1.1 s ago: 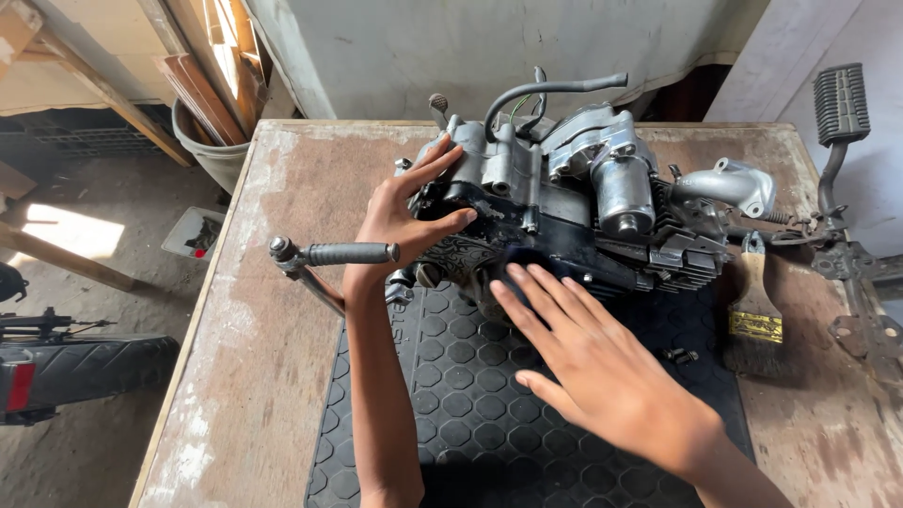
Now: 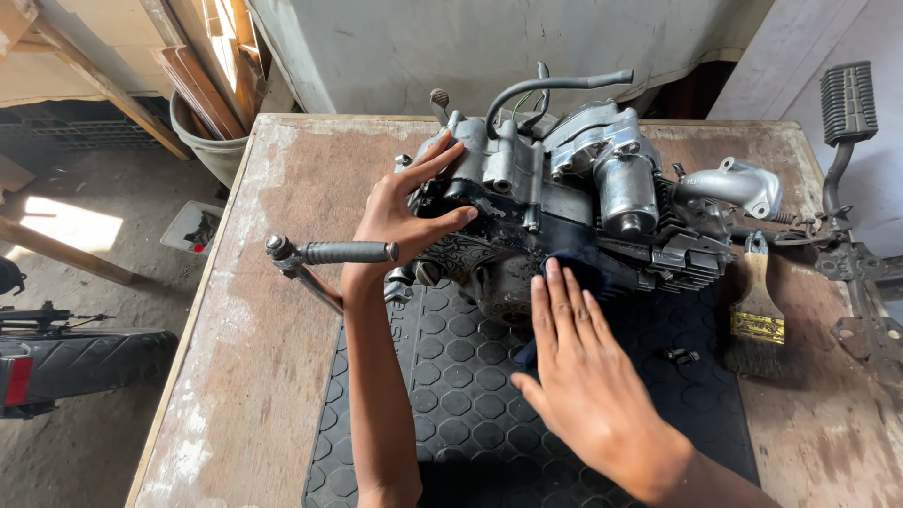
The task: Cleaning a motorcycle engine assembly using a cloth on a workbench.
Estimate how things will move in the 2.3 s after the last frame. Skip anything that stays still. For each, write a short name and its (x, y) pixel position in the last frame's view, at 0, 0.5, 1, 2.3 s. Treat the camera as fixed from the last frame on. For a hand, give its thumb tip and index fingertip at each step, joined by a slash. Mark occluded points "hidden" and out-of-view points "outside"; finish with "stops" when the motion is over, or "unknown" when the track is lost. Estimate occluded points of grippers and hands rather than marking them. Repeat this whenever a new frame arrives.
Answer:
dark blue cloth: (564, 294) (585, 267) (590, 260) (537, 307)
right hand: (515, 378)/(542, 281) (505, 360)/(538, 257) (510, 328)/(559, 240) (518, 376)/(516, 296)

